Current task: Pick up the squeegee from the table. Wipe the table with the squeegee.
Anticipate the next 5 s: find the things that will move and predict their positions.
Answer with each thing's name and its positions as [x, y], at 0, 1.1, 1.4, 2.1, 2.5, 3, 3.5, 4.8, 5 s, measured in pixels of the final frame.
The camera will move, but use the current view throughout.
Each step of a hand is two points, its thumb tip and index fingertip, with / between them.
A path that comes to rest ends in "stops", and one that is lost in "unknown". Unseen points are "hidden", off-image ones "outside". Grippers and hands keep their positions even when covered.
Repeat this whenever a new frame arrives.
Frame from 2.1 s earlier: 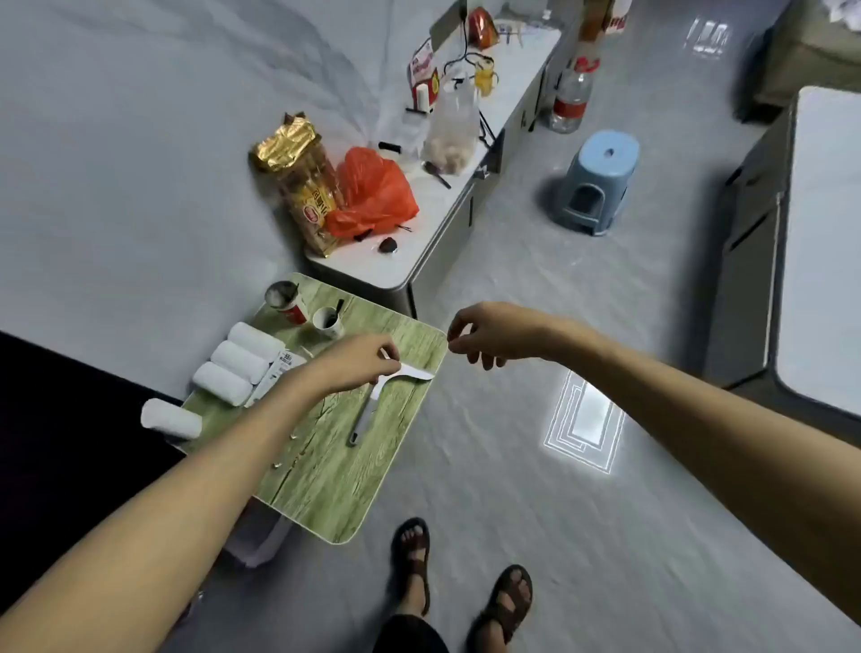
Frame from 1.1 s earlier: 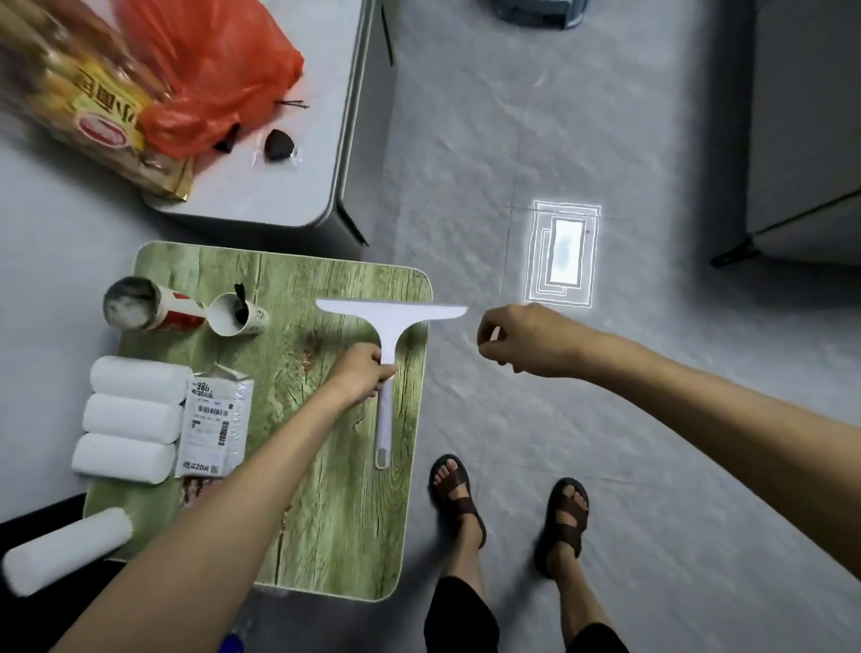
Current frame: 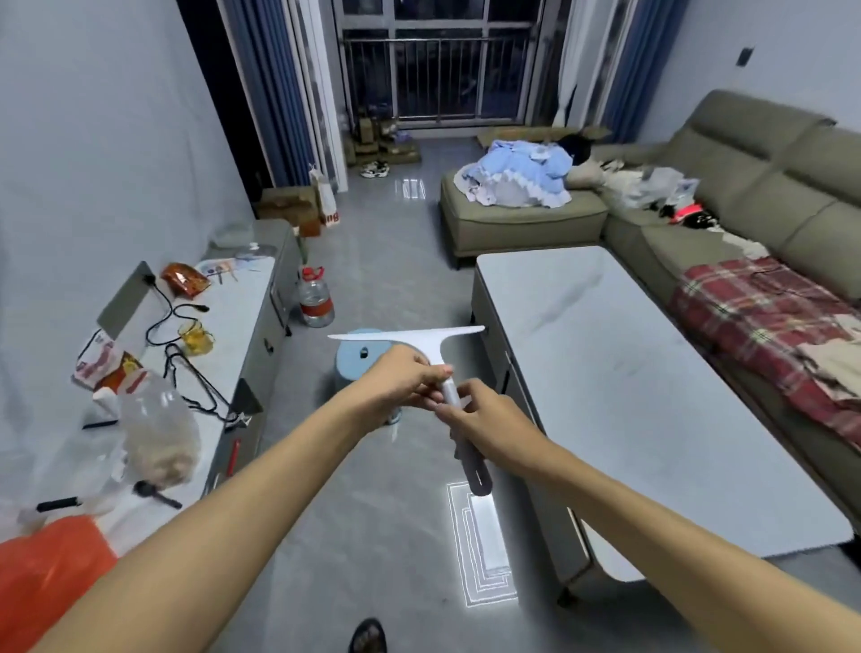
white squeegee: [435, 358] [537, 200] [556, 201] [593, 219] [608, 235] [602, 241] [595, 255] [593, 241] [579, 247]
left hand: [451, 364]/[440, 380] [505, 197]/[503, 198] [520, 190]/[518, 195] [551, 211]/[547, 214] [550, 250]/[553, 249] [549, 256]/[552, 257] [548, 254]/[550, 256] [538, 247]/[541, 245] [535, 248]/[538, 248]
right hand: [439, 398]/[449, 398] [542, 203]/[542, 211] [561, 202]/[558, 209] [592, 220]/[588, 225] [604, 237]/[604, 239] [597, 245]/[601, 247] [592, 255]/[599, 256] [585, 245]/[593, 246] [574, 253]/[581, 251]

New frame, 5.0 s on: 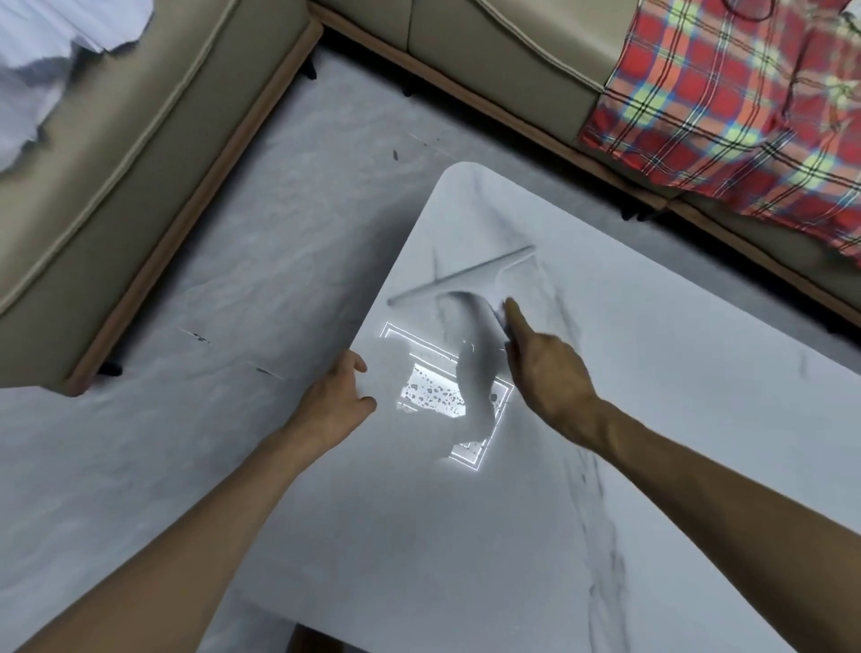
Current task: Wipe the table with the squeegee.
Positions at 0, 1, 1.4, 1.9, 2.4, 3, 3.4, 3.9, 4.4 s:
white squeegee: [487, 288] [409, 371] [488, 435] [303, 555] [385, 565] [424, 591] [445, 627] [492, 644] outside
left hand: [367, 398]/[362, 368] [318, 438]/[310, 413] [308, 468]/[299, 445] [202, 536]/[211, 543] [238, 569]/[235, 543] [264, 573]/[268, 550] [283, 592]/[298, 558] [324, 606]/[337, 575] [338, 604]/[350, 575]
right hand: [519, 353]/[514, 308] [458, 430]/[437, 381] [535, 467]/[506, 424] [349, 560]/[314, 529] [432, 595]/[399, 557] [494, 608]/[462, 576] [496, 649]/[465, 613] outside/[520, 624] outside/[517, 652]

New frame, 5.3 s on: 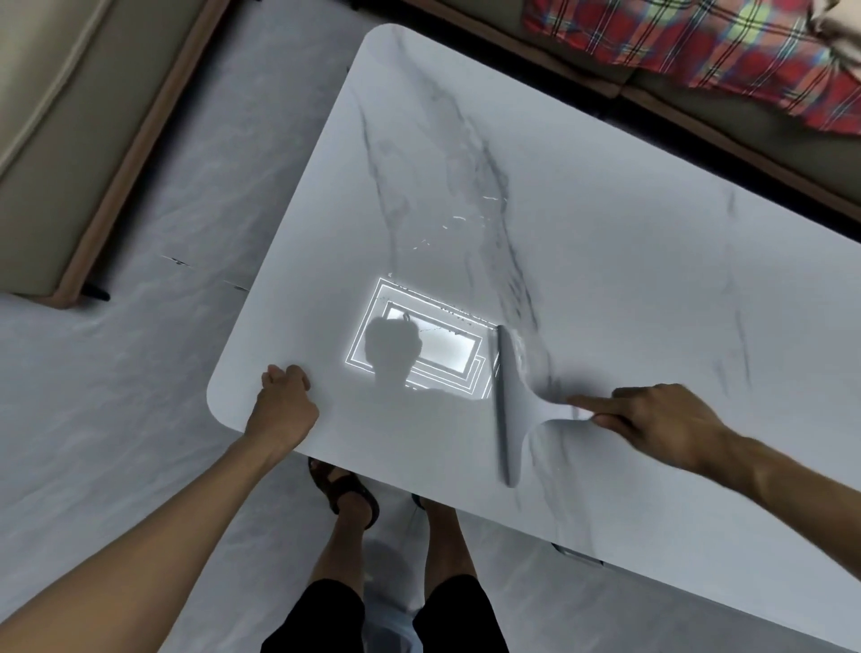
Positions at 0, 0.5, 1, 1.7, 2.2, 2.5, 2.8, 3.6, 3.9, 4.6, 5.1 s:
white squeegee: [537, 409] [344, 434] [535, 326] [318, 161] [487, 256] [570, 269] [542, 81] [601, 167] [603, 111] [683, 122] [649, 271]
left hand: [294, 403]/[304, 390] [272, 395]/[274, 368] [348, 363]/[356, 348] [265, 310]/[257, 285] [329, 298]/[340, 284] [362, 287]/[371, 276] [405, 276]/[409, 261] [433, 277]/[427, 268] [431, 279]/[425, 272] [471, 297]/[469, 281] [480, 298]/[473, 289]
right hand: [595, 413]/[566, 394] [389, 418]/[361, 411] [585, 331]/[560, 317] [352, 185]/[342, 162] [545, 277]/[520, 250] [627, 280]/[604, 258] [561, 112]/[555, 105] [641, 194]/[632, 181] [612, 146]/[612, 141] [682, 148]/[668, 161] [664, 322]/[670, 289]

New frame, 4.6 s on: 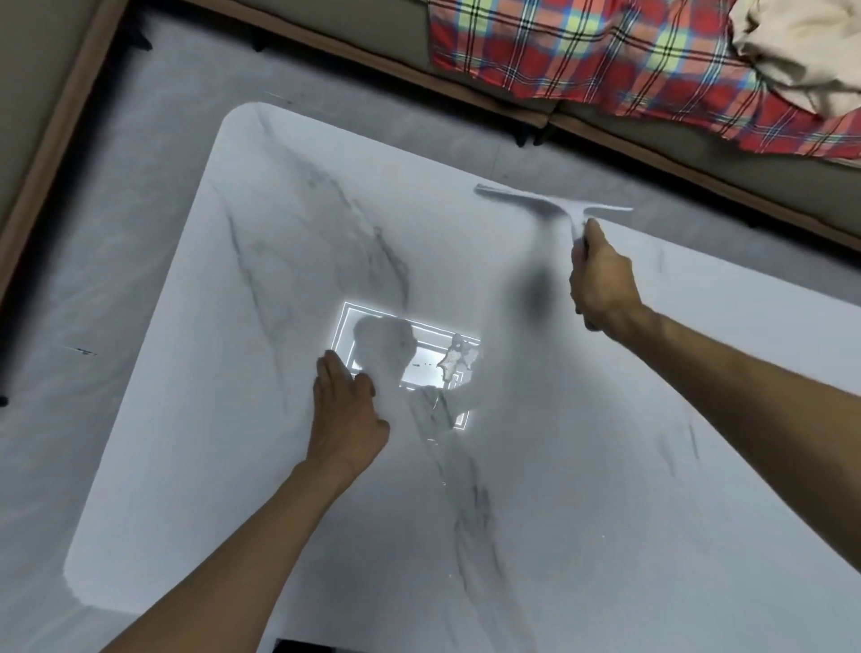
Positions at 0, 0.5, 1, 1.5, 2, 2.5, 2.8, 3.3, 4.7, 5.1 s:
white squeegee: [576, 214] [562, 376] [619, 240] [547, 309] [480, 335] [592, 481] [374, 593] [457, 516] [509, 625] [308, 643]
left hand: [370, 414]/[369, 392] [381, 415]/[375, 400] [379, 416]/[375, 400] [378, 418]/[373, 400] [364, 504]/[366, 477] [357, 523]/[353, 473] [287, 544]/[286, 523] [368, 579]/[369, 540] [286, 624]/[293, 593] [243, 640]/[245, 616]
right hand: [578, 242]/[565, 258] [581, 442]/[587, 395] [614, 256]/[597, 274] [552, 359]/[569, 312] [502, 392]/[505, 350] [635, 534]/[621, 489] [437, 590]/[408, 556] [528, 524]/[503, 497] [563, 646]/[532, 608] [362, 632]/[342, 603]

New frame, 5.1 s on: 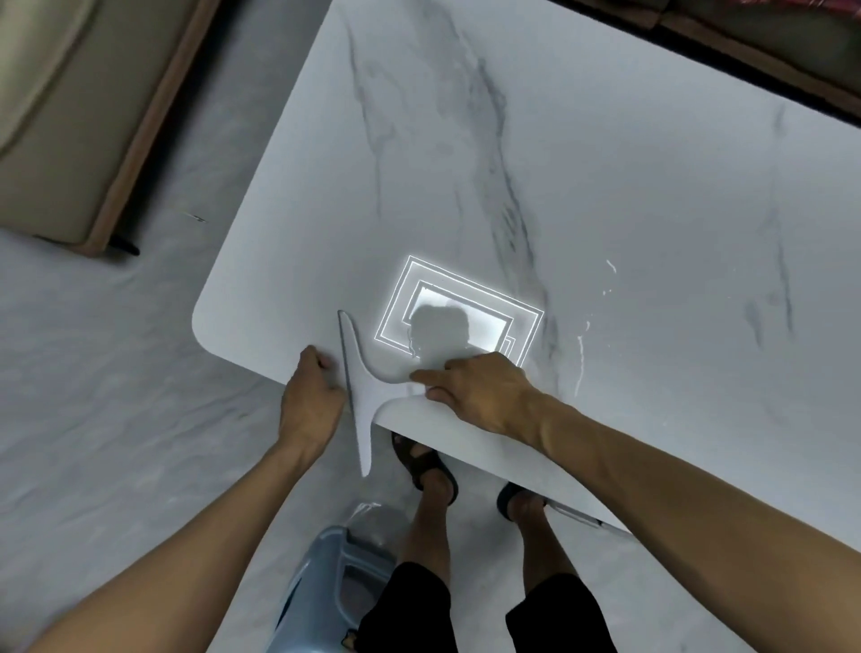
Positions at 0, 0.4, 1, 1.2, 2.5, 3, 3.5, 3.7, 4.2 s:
white squeegee: [385, 390] [519, 394] [589, 426] [463, 437] [712, 434] [649, 509] [748, 496] [816, 487] [672, 528]
left hand: [327, 390]/[332, 369] [398, 412]/[406, 391] [417, 431]/[418, 417] [344, 429]/[346, 421] [524, 448]/[528, 427] [527, 480]/[526, 460] [572, 501]/[564, 475] [574, 503]/[567, 480] [565, 491]/[551, 470]
right hand: [433, 388]/[415, 373] [584, 410]/[559, 388] [643, 439]/[613, 414] [506, 429]/[481, 412] [785, 464]/[742, 436] [705, 521]/[670, 490] [826, 509]/[778, 477] outside/[847, 470] [736, 527]/[700, 503]

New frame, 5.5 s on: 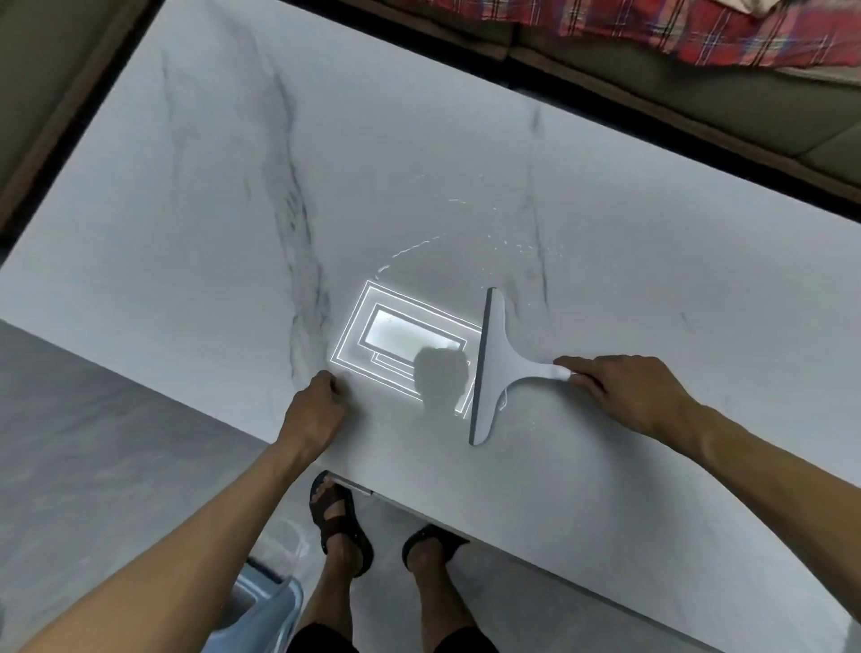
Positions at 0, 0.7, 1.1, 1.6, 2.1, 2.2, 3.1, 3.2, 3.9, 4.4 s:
white squeegee: [521, 368] [554, 218] [489, 65] [489, 138] [560, 156] [531, 97] [573, 263] [567, 215] [374, 163] [559, 279]
left hand: [334, 396]/[337, 396] [345, 312]/[345, 322] [329, 272]/[336, 281] [352, 288]/[353, 273] [353, 266]/[347, 262] [353, 268]/[347, 262] [354, 267]/[348, 267] [342, 270]/[343, 273] [301, 285]/[303, 283] [352, 301]/[361, 296]
right hand: [572, 368]/[553, 363] [574, 241]/[566, 237] [496, 91]/[496, 73] [516, 163]/[515, 148] [576, 169]/[575, 172] [545, 123]/[539, 136] [628, 286]/[606, 260] [616, 245]/[603, 222] [408, 201]/[396, 173] [625, 290]/[591, 268]

